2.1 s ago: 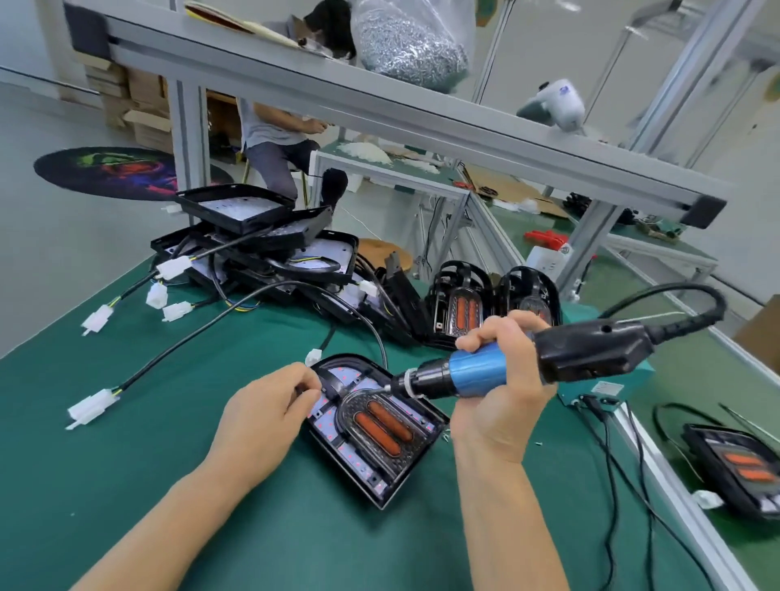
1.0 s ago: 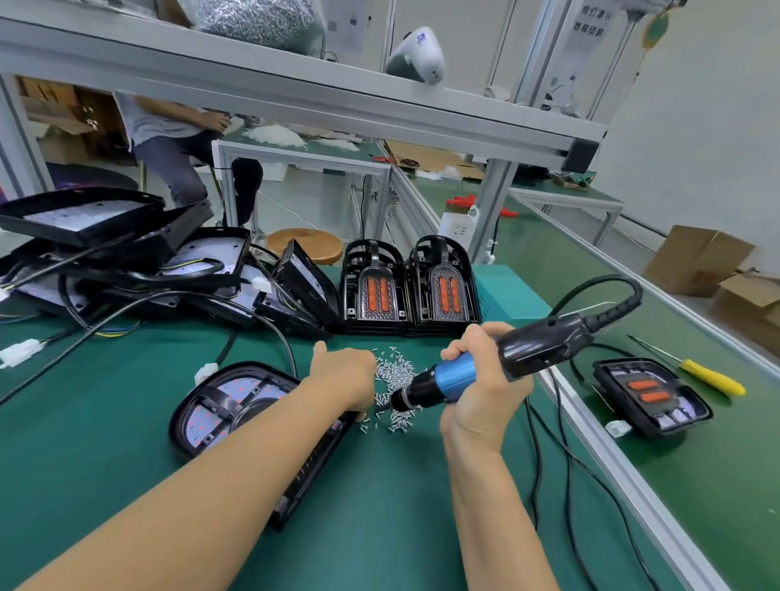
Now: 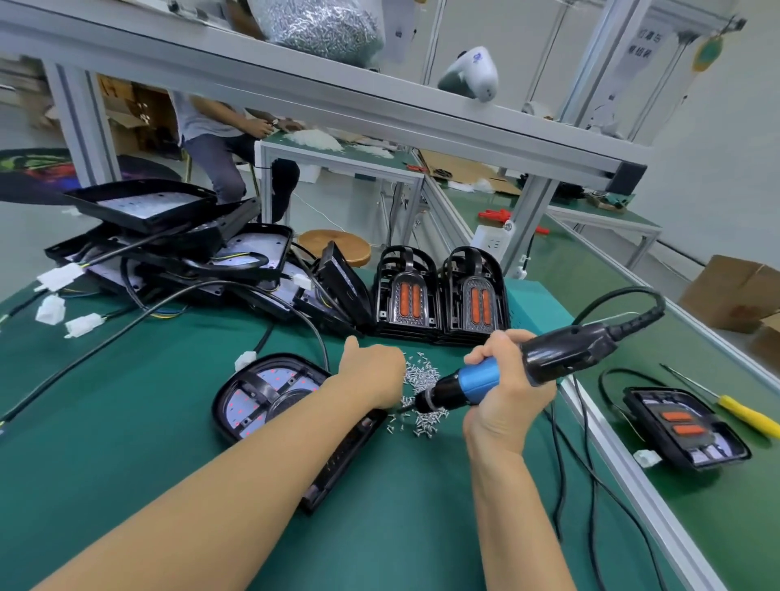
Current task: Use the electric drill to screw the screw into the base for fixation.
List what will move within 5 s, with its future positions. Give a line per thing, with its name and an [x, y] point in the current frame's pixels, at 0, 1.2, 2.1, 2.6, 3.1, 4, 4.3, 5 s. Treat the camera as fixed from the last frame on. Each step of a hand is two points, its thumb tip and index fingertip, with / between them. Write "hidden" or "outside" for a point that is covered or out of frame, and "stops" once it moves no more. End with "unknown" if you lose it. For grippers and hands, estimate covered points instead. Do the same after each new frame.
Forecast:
blue and black electric drill: [512, 369] [355, 409] [330, 416] [322, 427] [490, 410] [554, 358] [606, 361] [568, 351]
black lamp with orange strips and cable: [286, 417] [282, 431] [292, 426] [296, 423] [304, 425] [304, 425] [296, 419] [296, 419]
left hand: [382, 376]/[388, 384] [294, 513]/[300, 476] [280, 501]/[301, 474] [280, 499]/[299, 479] [261, 498]/[300, 476] [261, 404]/[263, 381] [450, 415]/[443, 387] [438, 415]/[443, 411]
right hand: [487, 335]/[499, 338] [367, 357]/[385, 356] [347, 358]/[359, 372] [351, 358]/[351, 368] [481, 345]/[500, 338] [516, 317]/[530, 328] [567, 307]/[578, 321] [528, 307]/[549, 328]

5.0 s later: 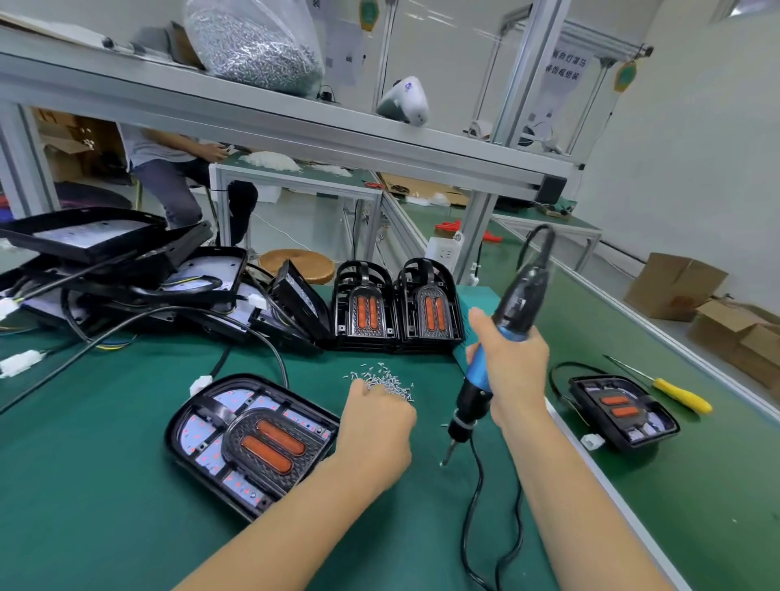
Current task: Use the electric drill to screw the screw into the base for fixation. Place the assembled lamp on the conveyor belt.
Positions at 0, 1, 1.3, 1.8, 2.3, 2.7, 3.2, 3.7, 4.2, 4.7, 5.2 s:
blue and black electric drill: [497, 347] [457, 440] [468, 443] [469, 442] [471, 435] stops
black lamp with orange strips and cable: [256, 441] [263, 446] [264, 446] [265, 442] [254, 447] [252, 444] [268, 424] [268, 403] [238, 378] [247, 377] [261, 394]
left hand: [395, 422]/[401, 418] [203, 452]/[170, 438] [204, 447]/[183, 445] [204, 441]/[183, 446] [127, 394]/[84, 372] [41, 379]/[56, 363] [59, 372]/[77, 350] [41, 405]/[48, 392] [159, 342]/[141, 335] [219, 331]/[231, 310] [241, 347]/[259, 334]
right hand: [469, 311]/[489, 329] [417, 393]/[450, 407] [431, 400]/[462, 412] [431, 404]/[465, 413] [247, 434]/[297, 398] [244, 442]/[287, 415] [279, 443]/[299, 409] [303, 389]/[300, 390] [271, 357]/[267, 380] [273, 367]/[280, 379] [274, 408]/[248, 408]

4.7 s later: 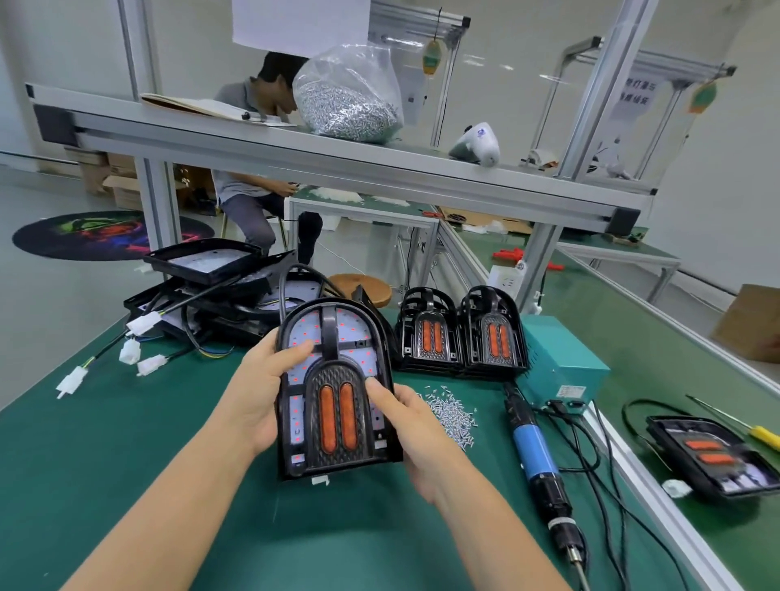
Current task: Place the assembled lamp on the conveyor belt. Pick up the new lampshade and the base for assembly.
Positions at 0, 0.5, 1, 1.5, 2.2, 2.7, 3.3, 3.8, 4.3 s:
black lamp with orange strips and cable: [335, 388] [349, 403] [395, 395] [544, 396] outside outside outside outside outside
black lamp with orange strips and cable: [712, 455] [712, 455] [712, 455] [712, 455] [712, 455] [712, 455] [712, 455] [688, 430] [686, 427]
left hand: [314, 345]/[323, 328] [329, 361]/[342, 351] [375, 351]/[388, 338] [521, 354]/[530, 361] [759, 500]/[779, 480] [754, 559]/outside [717, 554]/[768, 516] [683, 521]/[722, 480] [609, 484]/[642, 440]
right hand: [358, 380]/[359, 392] [361, 416]/[336, 415] [406, 421]/[386, 398] [548, 419]/[531, 387] outside outside [767, 533]/[776, 512] [753, 508]/[753, 473] [660, 451]/[660, 415]

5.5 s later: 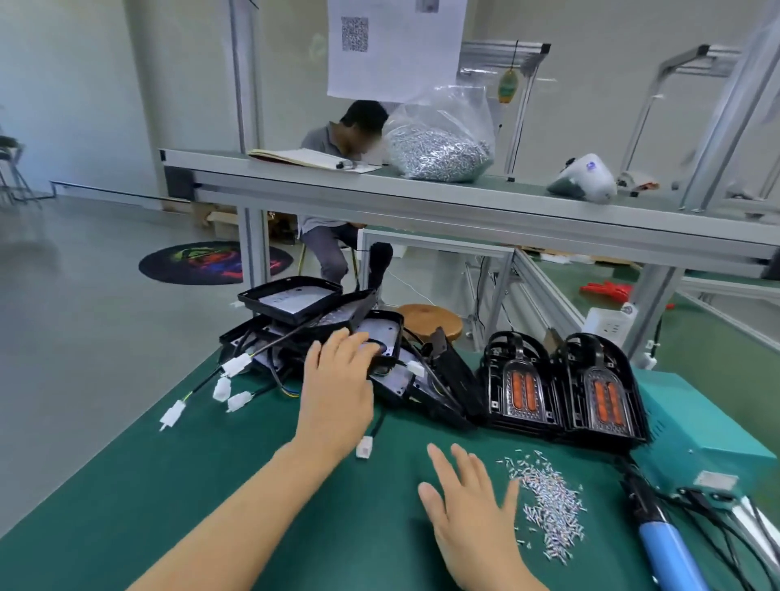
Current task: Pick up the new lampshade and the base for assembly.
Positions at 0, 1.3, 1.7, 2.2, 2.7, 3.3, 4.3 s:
black lamp base with white LED board: [290, 299] [287, 291] [283, 272] [394, 425] [434, 508] [418, 510] [402, 551]
left hand: [360, 379]/[374, 341] [266, 318]/[279, 313] [252, 316]/[283, 298] [371, 500]/[398, 477] [407, 537]/[404, 499] [368, 465]/[382, 450] [340, 495]/[360, 455]
right hand: [425, 476]/[430, 435] [404, 481]/[408, 431] [380, 460]/[387, 412] [399, 470]/[404, 446] [464, 525]/[459, 541] [450, 494]/[455, 510] [572, 410]/[584, 421]

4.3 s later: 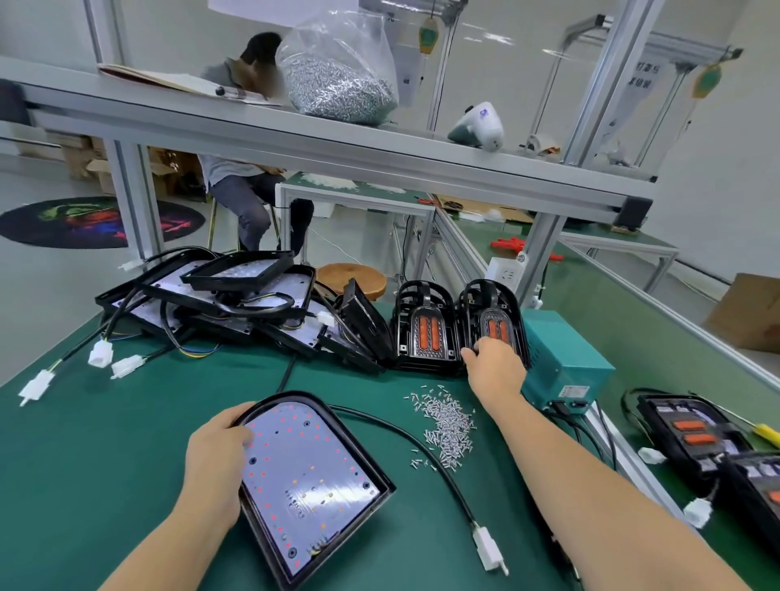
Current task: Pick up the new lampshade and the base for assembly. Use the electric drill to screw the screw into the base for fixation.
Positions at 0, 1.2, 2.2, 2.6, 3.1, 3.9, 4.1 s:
blue and black electric drill: [544, 465] [544, 465] [544, 465] [544, 465] [537, 468] [524, 458] [526, 459]
black lamp base with white LED board: [307, 484] [285, 511] [302, 522] [314, 519] [310, 500] stops
black lampshade with orange strips: [494, 323] [320, 480] [308, 524] [320, 528] [322, 517] stops
left hand: [246, 444]/[266, 405] [264, 414]/[277, 419] [272, 405]/[290, 413] [253, 417]/[268, 407] [391, 403]/[397, 411] [404, 424]/[412, 432] [411, 422]/[413, 433]
right hand: [468, 346]/[478, 355] [320, 549]/[336, 558] [359, 479]/[368, 427] [383, 465]/[386, 419] [528, 477]/[550, 475] [511, 457]/[533, 449] [509, 464]/[535, 461]

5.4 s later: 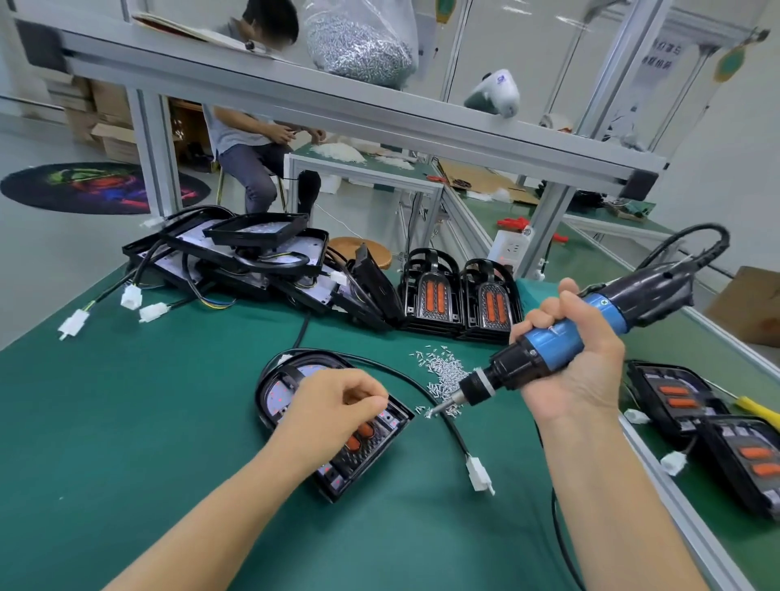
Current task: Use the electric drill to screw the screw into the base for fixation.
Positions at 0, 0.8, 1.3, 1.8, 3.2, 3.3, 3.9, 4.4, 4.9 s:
blue and black electric drill: [575, 331] [600, 344] [599, 346] [604, 330] [578, 318] [579, 318] [573, 329] [502, 308] [418, 297]
black lamp base with white LED board: [327, 420] [327, 420] [327, 420] [327, 420] [327, 420] [327, 420] [327, 420] [337, 424] [343, 425]
small silver screw: hidden hidden hidden [423, 375] [403, 363] [403, 363] [401, 361] [365, 365] [315, 376]
left hand: [382, 405]/[385, 411] [461, 399]/[464, 390] [421, 378]/[428, 383] [428, 382]/[426, 380] [398, 373]/[404, 366] [397, 373]/[404, 366] [397, 371]/[402, 361] [329, 393]/[262, 340] [329, 391]/[283, 345]
right hand: [553, 301]/[564, 284] [568, 309]/[592, 307] [581, 302]/[594, 313] [588, 283]/[600, 284] [567, 283]/[578, 271] [565, 282]/[578, 271] [555, 289]/[574, 283] [475, 284]/[502, 269] [398, 282]/[419, 267]

